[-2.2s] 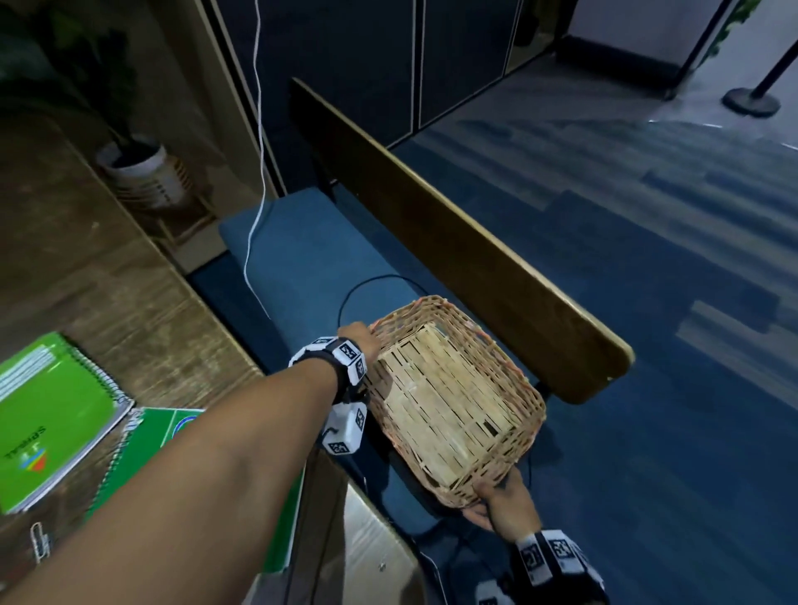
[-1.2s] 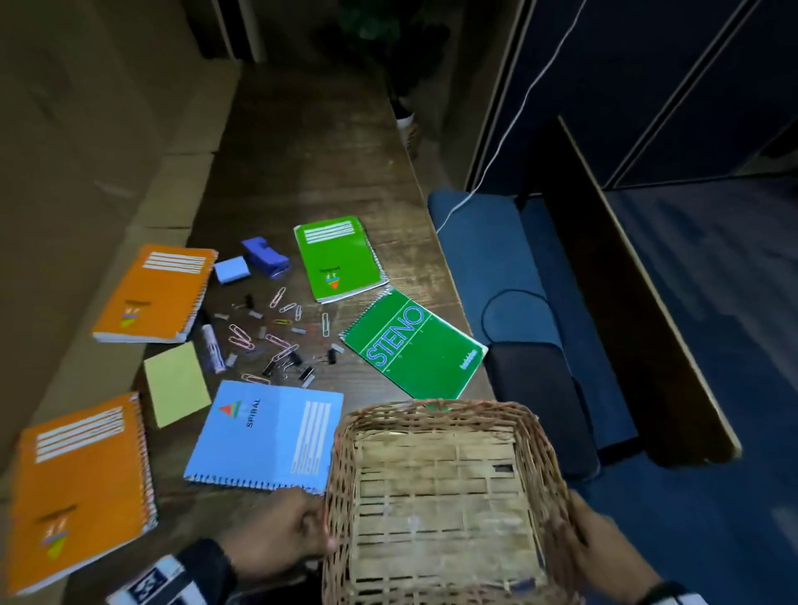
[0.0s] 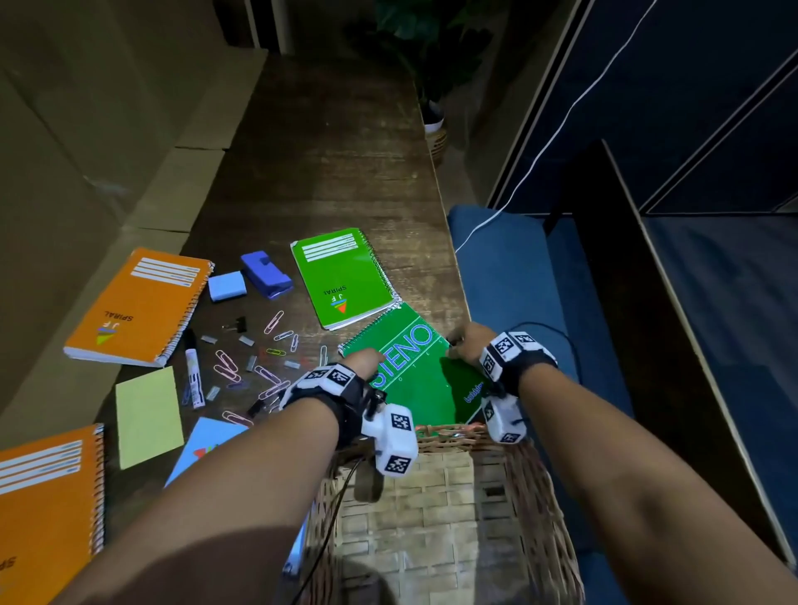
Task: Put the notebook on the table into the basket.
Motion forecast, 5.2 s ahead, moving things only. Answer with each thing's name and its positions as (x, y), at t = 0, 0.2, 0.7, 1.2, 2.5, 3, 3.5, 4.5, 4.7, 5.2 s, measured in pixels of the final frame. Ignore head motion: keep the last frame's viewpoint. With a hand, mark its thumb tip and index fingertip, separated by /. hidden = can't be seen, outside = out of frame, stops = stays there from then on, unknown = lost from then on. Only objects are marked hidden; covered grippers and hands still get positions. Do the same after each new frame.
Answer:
dark green steno notepad: (418, 368) (418, 365) (433, 299) (496, 495) (472, 443) stops
light blue spiral notebook: (212, 449) (212, 449) (212, 449) (212, 449) (212, 449) (242, 495) (219, 410) (456, 575) (431, 545) (431, 545)
orange spiral notebook: (47, 511) (47, 511) (47, 511) (47, 511) (47, 511) (47, 511) (47, 511) (47, 511) (47, 511) (62, 524)
left hand: (383, 362)/(378, 369) (385, 358)/(391, 372) (380, 313)/(372, 320) (420, 443)/(408, 445) (206, 513)/(195, 532) (215, 536)/(220, 554) (136, 431)/(159, 398) (379, 523)/(368, 481) (131, 505)/(136, 487) outside
right hand: (445, 356)/(450, 351) (446, 356)/(457, 347) (488, 302)/(490, 295) (565, 500)/(572, 482) (267, 489)/(276, 435) (282, 462)/(288, 458) (293, 395)/(272, 374) (460, 535)/(458, 487) (240, 547)/(233, 502) (72, 582)/(94, 554)

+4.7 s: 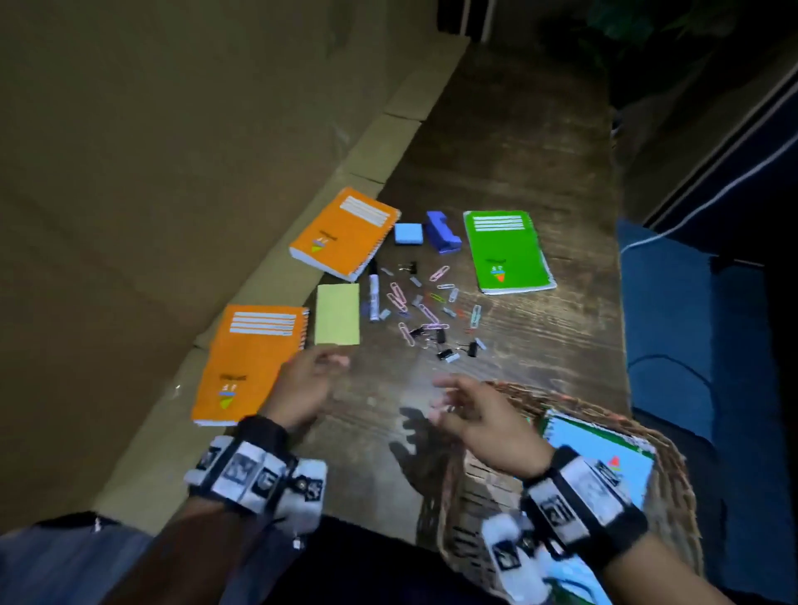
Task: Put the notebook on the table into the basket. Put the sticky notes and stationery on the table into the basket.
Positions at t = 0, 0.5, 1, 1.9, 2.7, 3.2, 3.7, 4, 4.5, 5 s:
orange spiral notebook: (249, 362) (262, 371) (459, 407) (578, 502) stops
yellow sticky note pad: (338, 313) (338, 313) (338, 313) (338, 313) (349, 312) (332, 319) (414, 417) (487, 463) (487, 493) (488, 485)
purple-blue hole punch: (443, 232) (443, 232) (443, 232) (443, 232) (443, 232) (443, 232) (437, 223) (493, 219) (532, 407) (502, 414)
left hand: (350, 361)/(349, 353) (233, 388)/(224, 396) (422, 430)/(424, 407) (494, 426)/(499, 426) (354, 338)/(326, 335) (320, 344)/(321, 342) (388, 456)/(372, 455) (475, 481)/(469, 457) (456, 510)/(480, 493) (475, 513)/(474, 514)
right hand: (430, 416)/(427, 383) (287, 404)/(295, 394) (520, 451)/(511, 418) (583, 472)/(600, 434) (488, 434)/(503, 404) (415, 257)/(419, 257) (430, 220)/(447, 223) (508, 240)/(512, 231) (545, 431)/(541, 413) (518, 437)/(509, 418)

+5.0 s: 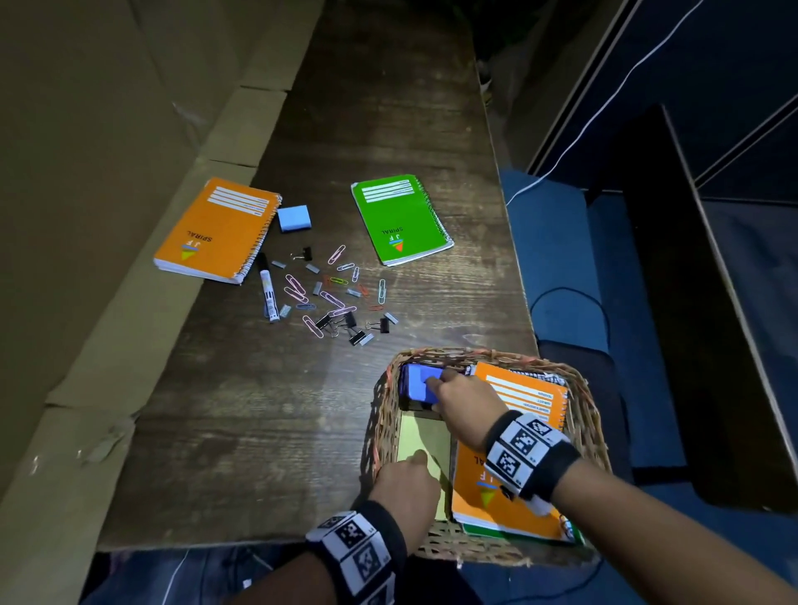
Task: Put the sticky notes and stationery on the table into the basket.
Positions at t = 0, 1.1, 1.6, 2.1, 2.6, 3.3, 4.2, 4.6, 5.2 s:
yellow sticky note pad: (424, 455) (430, 483) stops
small blue sticky note pad: (294, 218) (294, 218) (286, 210) (433, 439) (429, 426) stops
white marker with black cap: (267, 288) (267, 288) (267, 288) (267, 288) (265, 279) (406, 415) (401, 475) stops
black binder clip: (324, 321) (324, 321) (324, 321) (324, 321) (324, 321) (324, 321) (324, 321) (306, 310) (429, 384)
left hand: (414, 489)/(414, 490) (372, 400)/(360, 396) unknown
right hand: (441, 402)/(431, 385) (325, 223)/(321, 201) (289, 224)/(288, 208) (435, 458)/(428, 415) (443, 494)/(440, 442) (434, 392)/(434, 362) (367, 320)/(361, 307) (320, 310)/(322, 308) (430, 376)/(434, 392)

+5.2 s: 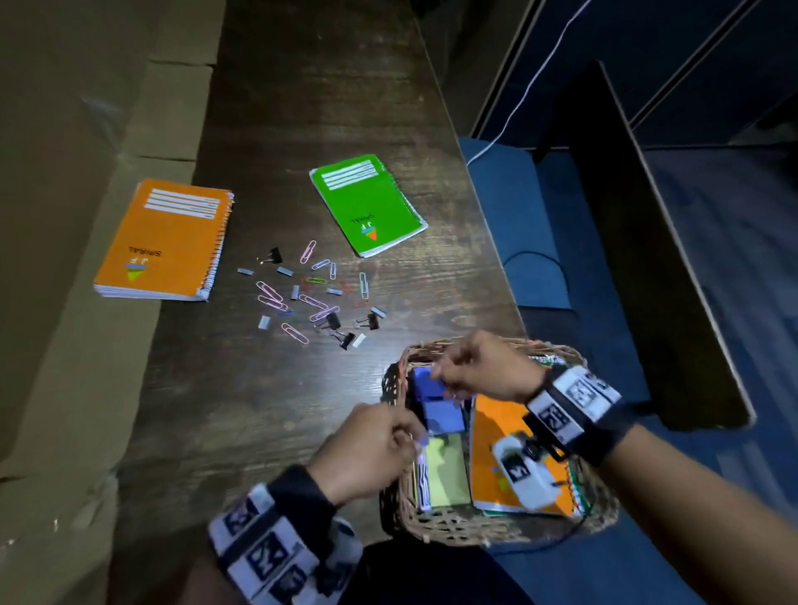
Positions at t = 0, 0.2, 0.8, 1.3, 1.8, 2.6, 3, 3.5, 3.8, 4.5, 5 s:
wicker basket: (499, 443) (499, 443) (499, 443) (499, 443) (499, 443) (499, 443) (502, 440) (400, 444) (364, 457) stops
black binder clip: (436, 378) (462, 437) (303, 497) stops
black binder clip: (373, 321) (373, 321) (373, 321) (369, 317) (364, 313) (449, 443) (308, 474) stops
black binder clip: (347, 339) (347, 339) (347, 339) (347, 339) (347, 339) (347, 339) (348, 339) (323, 315) (286, 329) (281, 452) (291, 486)
left hand: (413, 442)/(423, 453) (434, 463)/(432, 459) (293, 375)/(298, 370) (280, 345)/(292, 340) (294, 366)/(296, 363) (318, 401)/(321, 398) (356, 342)/(347, 335) (309, 322)/(317, 321) (283, 337)/(293, 324) (290, 463)/(309, 456) (219, 331)/(223, 327)
right hand: (438, 372)/(444, 386) (469, 427)/(461, 442) (399, 323)/(391, 319) (374, 327)/(364, 306) (369, 337)/(377, 313) (453, 446)/(445, 426) (470, 334)/(463, 339) (356, 351)/(355, 349) (343, 339)/(347, 331) (381, 309)/(378, 314) (299, 433)/(299, 442)

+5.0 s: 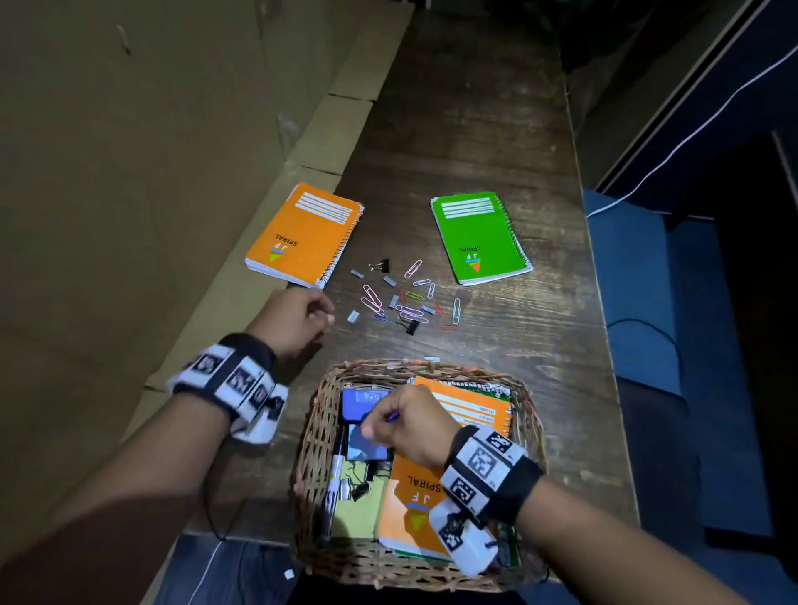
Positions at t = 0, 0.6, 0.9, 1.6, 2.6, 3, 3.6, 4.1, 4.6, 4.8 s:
light blue paper clip: (456, 311) (456, 311) (456, 311) hidden (456, 316) (458, 319) (406, 368) hidden hidden hidden
pink paper clip: (370, 306) (370, 306) (370, 306) (370, 306) (374, 311) (369, 315) (353, 470) (361, 476) stops
small strip of staples: (353, 317) (358, 317) (361, 318) (351, 447) hidden hidden hidden hidden hidden hidden
left hand: (329, 318)/(332, 315) (363, 327)/(348, 312) (357, 320)/(350, 317) (362, 459)/(362, 444) (365, 304)/(365, 301) (345, 314)/(349, 319) (349, 473)/(347, 477) (323, 325)/(324, 328) (370, 317)/(371, 316) (364, 314)/(369, 321)
right hand: (371, 426)/(368, 434) (442, 339)/(443, 335) (421, 343)/(421, 348) (405, 352)/(396, 351) (452, 309)/(446, 305) (468, 317)/(471, 322) (424, 364)/(411, 369) (414, 353)/(399, 356) (447, 328)/(444, 316) (448, 319)/(449, 320)

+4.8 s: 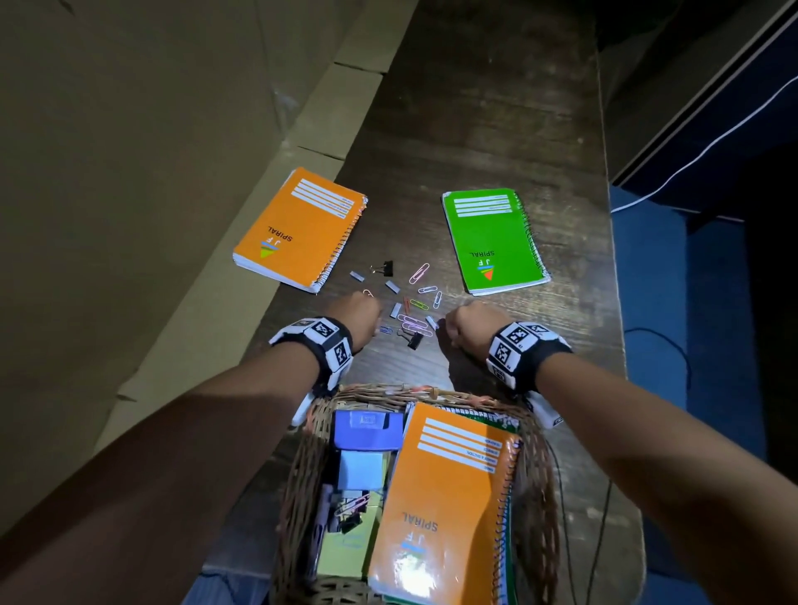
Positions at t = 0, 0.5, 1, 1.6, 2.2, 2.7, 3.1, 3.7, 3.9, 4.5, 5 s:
pink paper clip: (368, 294) (368, 294) (368, 294) (368, 294) (371, 304) (368, 332) (353, 509) stops
left hand: (363, 323)/(368, 331) (356, 335)/(364, 337) (332, 513)/(346, 516) (327, 346)/(327, 342) (356, 296)/(366, 298) (350, 339)/(364, 339) (332, 528)/(342, 525) (362, 318)/(367, 316) (393, 305)/(388, 308) (395, 308)/(388, 305) (384, 328)/(382, 310)
right hand: (455, 334)/(456, 334) (467, 339)/(453, 340) (420, 418)/(403, 415) (438, 333)/(424, 323) (435, 325)/(430, 320) (443, 321)/(440, 317) (407, 432)/(387, 426) (457, 304)/(447, 299) (448, 303)/(431, 302) (448, 312)/(445, 313) (429, 371)/(415, 373)

